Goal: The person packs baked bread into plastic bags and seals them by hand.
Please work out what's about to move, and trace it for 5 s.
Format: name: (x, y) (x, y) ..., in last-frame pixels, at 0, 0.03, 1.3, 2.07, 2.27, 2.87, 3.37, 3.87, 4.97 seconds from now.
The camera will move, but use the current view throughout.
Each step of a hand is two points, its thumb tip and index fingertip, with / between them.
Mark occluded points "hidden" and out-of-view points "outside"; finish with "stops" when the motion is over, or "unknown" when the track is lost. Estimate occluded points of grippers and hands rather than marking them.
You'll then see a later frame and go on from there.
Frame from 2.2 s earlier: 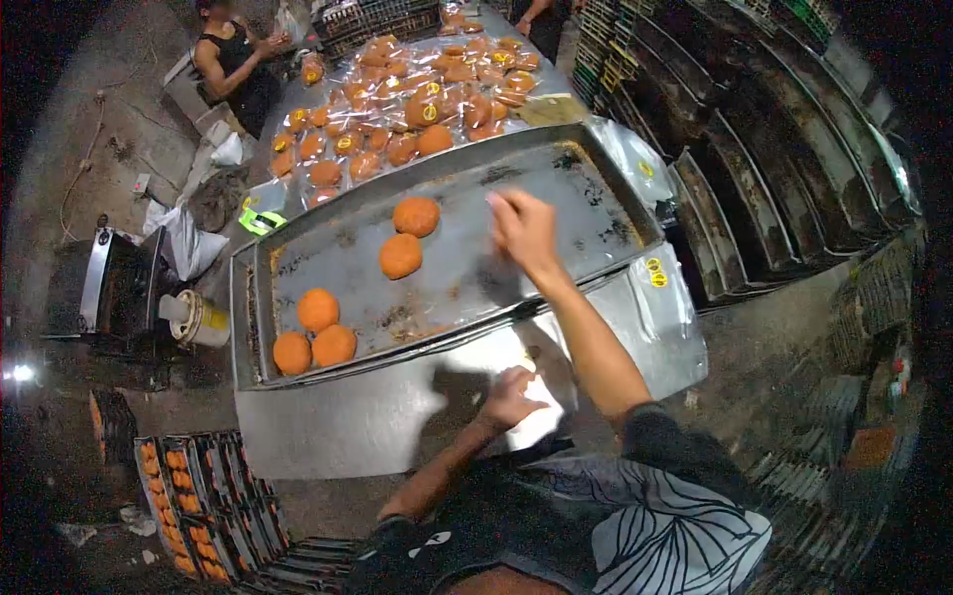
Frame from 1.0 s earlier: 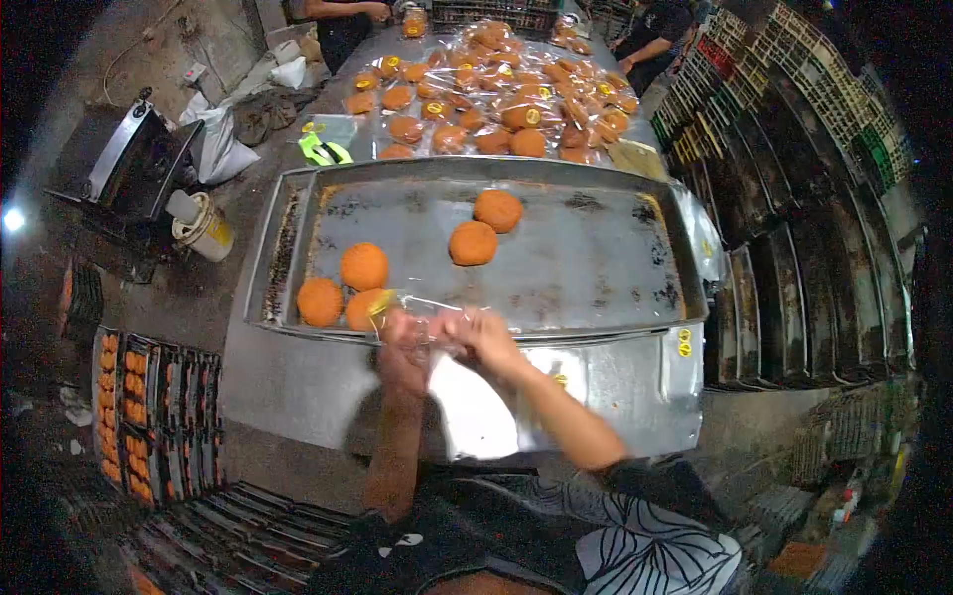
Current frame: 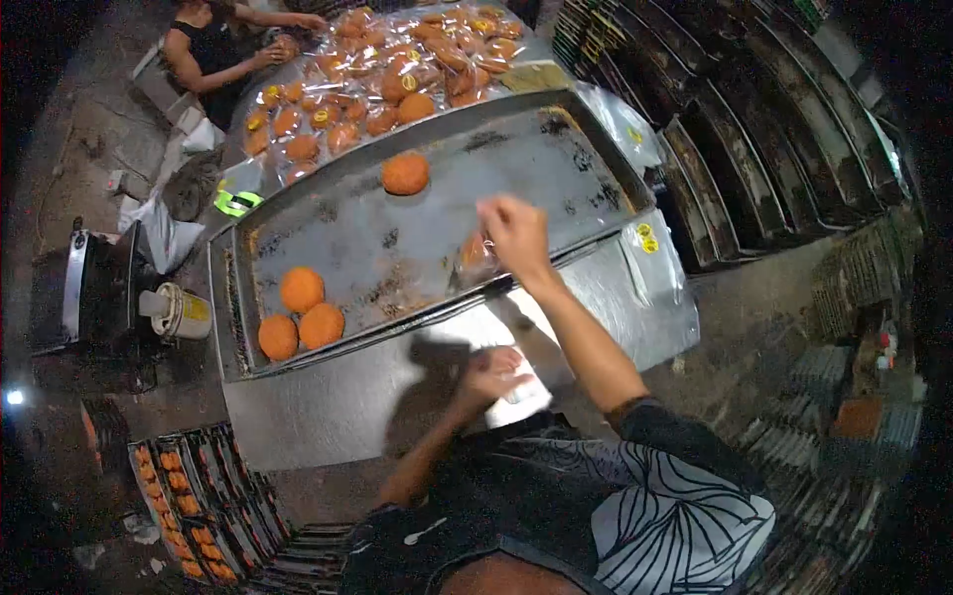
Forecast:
round orange bun: (405, 174) (405, 174) (405, 174) (404, 314) (443, 329) hidden hidden hidden hidden
clear plastic bag with yellow sticker: hidden hidden (319, 322) (348, 324) (412, 308) hidden hidden hidden hidden
clear plastic bag with yellow sticker: hidden hidden hidden hidden hidden hidden (549, 378) (298, 405) hidden
left hand: (504, 365)/(507, 354) (521, 374)/(519, 360) (318, 327)/(320, 314) (383, 333)/(361, 312) (414, 335)/(418, 308) (565, 319)/(561, 317) (566, 389)/(563, 397) (298, 401)/(307, 386) (507, 380)/(506, 373)
right hand: (471, 223)/(469, 212) (464, 195)/(464, 180) (382, 255)/(380, 243) (408, 339)/(428, 289) (443, 352)/(481, 289) (541, 291)/(542, 247) (568, 388)/(575, 390) (320, 396)/(327, 375) (429, 325)/(425, 282)

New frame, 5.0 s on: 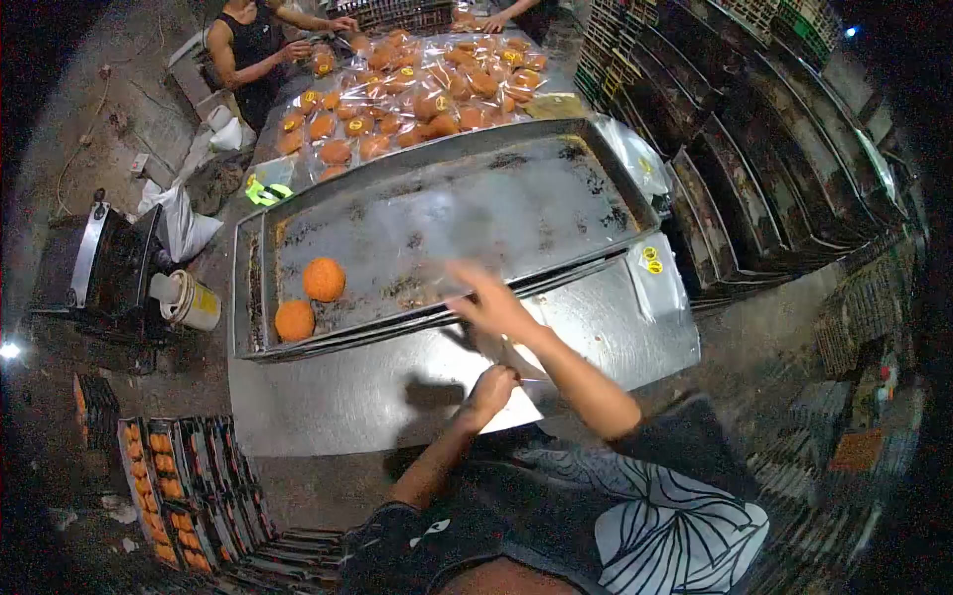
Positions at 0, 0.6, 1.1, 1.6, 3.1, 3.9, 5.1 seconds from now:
clear plastic bag with yellow sticker: hidden (513, 351) (494, 366) (393, 290) hidden hidden hidden
clear plastic bag with yellow sticker: hidden hidden hidden hidden (517, 359) (311, 338) hidden
left hand: (514, 381)/(513, 375) (530, 370)/(535, 372) (489, 366)/(488, 364) (432, 350)/(421, 330) (512, 378)/(514, 384) (326, 360)/(336, 346) (476, 393)/(470, 364)
right hand: (450, 304)/(450, 267) (537, 379)/(549, 389) (506, 383)/(520, 392) (420, 279)/(407, 270) (519, 381)/(518, 378) (341, 340)/(331, 342) (414, 166)/(415, 167)

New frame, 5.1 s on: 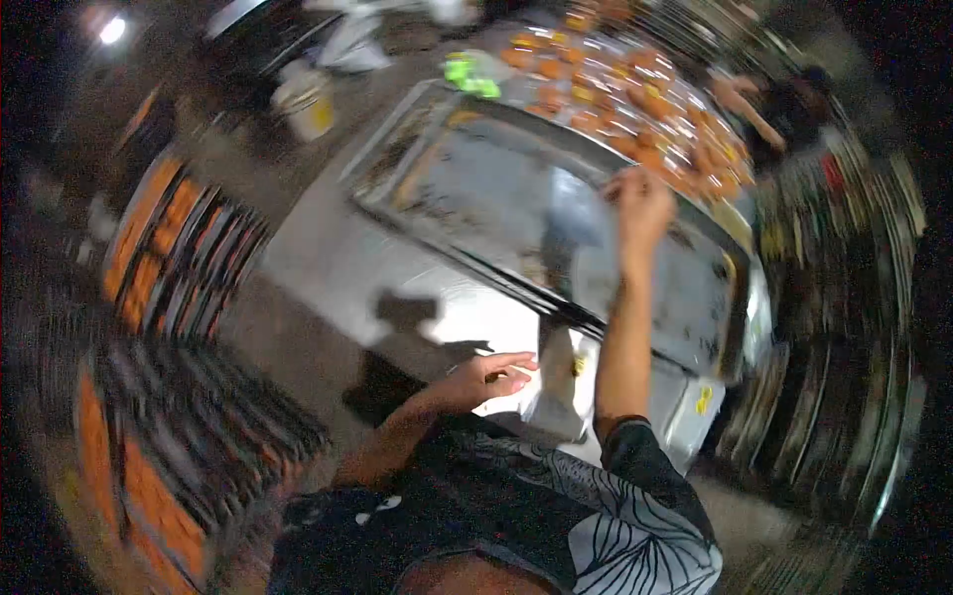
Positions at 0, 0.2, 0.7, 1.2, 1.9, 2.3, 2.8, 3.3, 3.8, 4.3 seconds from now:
metal baking tray of buns: hidden (111, 494) (111, 494) (138, 513) (279, 445) (360, 340) (543, 247) (553, 214) (581, 216) (576, 206)
left hand: (520, 385)/(531, 357) (474, 428)/(467, 395) outside outside (300, 455)/(322, 430) (339, 365)/(363, 349) (476, 340)/(483, 342) (521, 424)/(525, 412) (539, 414)/(540, 415) (548, 413)/(547, 414)
right hand: (627, 176)/(624, 177) (534, 222)/(546, 193) outside/(185, 577) (164, 547)/(160, 529) (396, 569)/(420, 553) (502, 536)/(553, 526) (619, 399)/(642, 407) (678, 350)/(689, 354) stops

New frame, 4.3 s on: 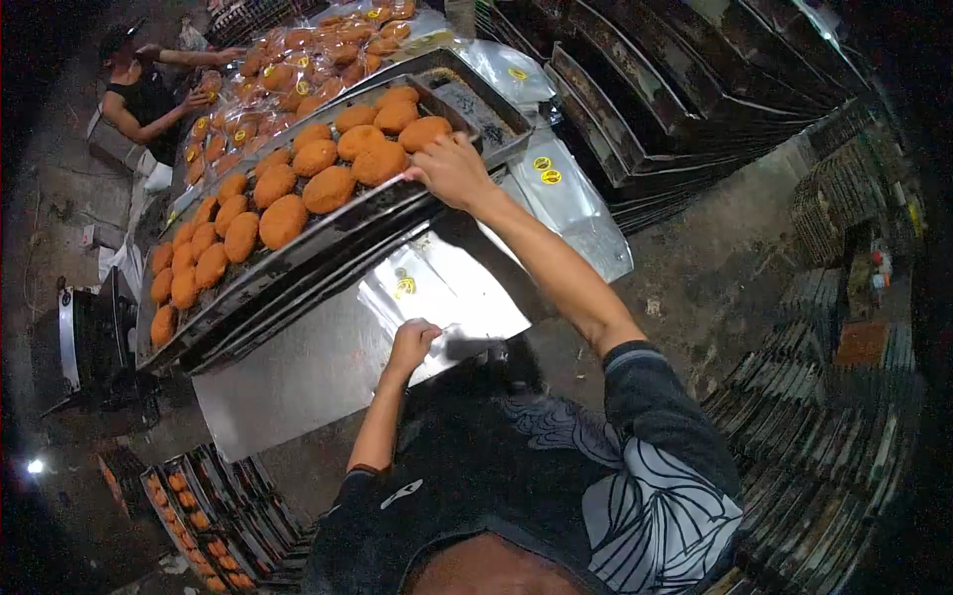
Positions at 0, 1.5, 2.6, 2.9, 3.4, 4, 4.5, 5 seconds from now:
metal baking tray of buns: (290, 201) (306, 212) stops
clear plastic bag with yellow sticker: (414, 305) (224, 347) hidden hidden hidden hidden hidden hidden
clear plastic bag with yellow sticker: hidden hidden hidden (501, 283) (453, 305) (310, 345) hidden hidden
clear plastic bag with yellow sticker: hidden hidden hidden hidden hidden hidden (347, 333) (204, 409)
left hand: (433, 331)/(437, 332) (213, 358)/(220, 340) (483, 334)/(486, 326) (484, 300)/(485, 290) (449, 312)/(451, 311) (317, 343)/(322, 339) (339, 321)/(350, 317) (205, 411)/(203, 393)
right hand: (414, 174)/(427, 169) (293, 242)/(298, 218) (356, 231)/(353, 182) (486, 323)/(491, 322) (459, 323)/(473, 317) (315, 223)/(319, 191) (355, 339)/(353, 330) (186, 347)/(179, 337)

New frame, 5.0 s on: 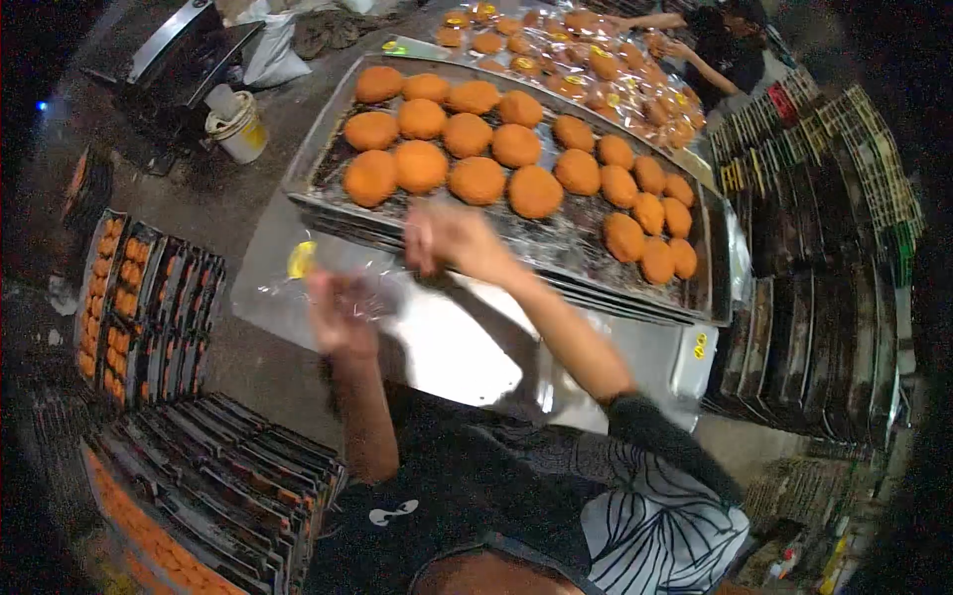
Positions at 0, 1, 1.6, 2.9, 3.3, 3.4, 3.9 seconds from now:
round orange bun: (535, 192) (474, 275) (544, 277) hidden hidden hidden hidden
round orange bun: (420, 165) (420, 165) (420, 165) (420, 165) (420, 165) (486, 221) (494, 303)
clear plastic bag with yellow sticker: (331, 283) (506, 234) (635, 278) hidden hidden hidden hidden
clear plastic bag with yellow sticker: hidden hidden hidden (614, 361) (439, 271) (385, 262) (492, 238)
left hand: (335, 289)/(343, 263) (496, 263)/(494, 223) (620, 309)/(635, 310) (618, 382)/(620, 378) (420, 278)/(425, 260) (381, 273)/(390, 253) (503, 285)/(499, 240)
right hand: (422, 221)/(412, 195) (523, 315)/(606, 268) (618, 341)/(683, 315) (629, 382)/(617, 377) (500, 285)/(480, 282) (501, 237)/(510, 226) (546, 315)/(596, 267)

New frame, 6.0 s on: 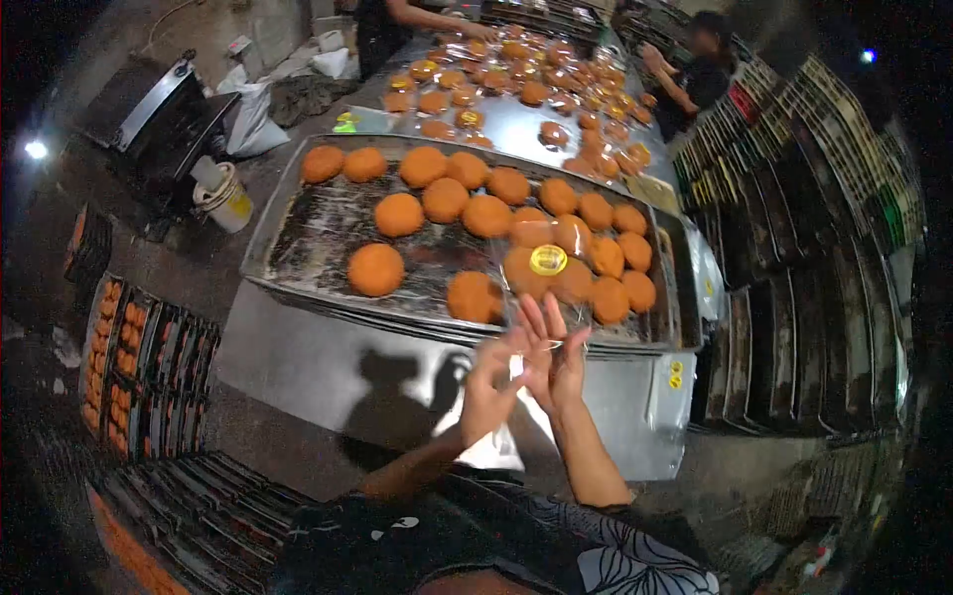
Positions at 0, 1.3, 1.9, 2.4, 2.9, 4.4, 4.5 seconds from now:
round orange bun: hidden (487, 353) (556, 375) hidden hidden hidden hidden
clear plastic bag with yellow sticker: (546, 283) (406, 283) (553, 376) hidden hidden hidden hidden
clear plastic bag with yellow sticker: hidden hidden hidden (547, 401) (525, 382) hidden hidden
left hand: (511, 368)/(503, 351) (453, 326)/(422, 293) (555, 415)/(557, 408) (550, 430)/(550, 429) (540, 426)/(537, 410) (528, 434)/(532, 428) (532, 428)/(533, 422)
right hand: (577, 339)/(537, 312) (472, 382)/(537, 342) (590, 400)/(589, 390) (545, 447)/(542, 437) (573, 393)/(553, 373) (537, 437)/(533, 429) (538, 454)/(536, 445)

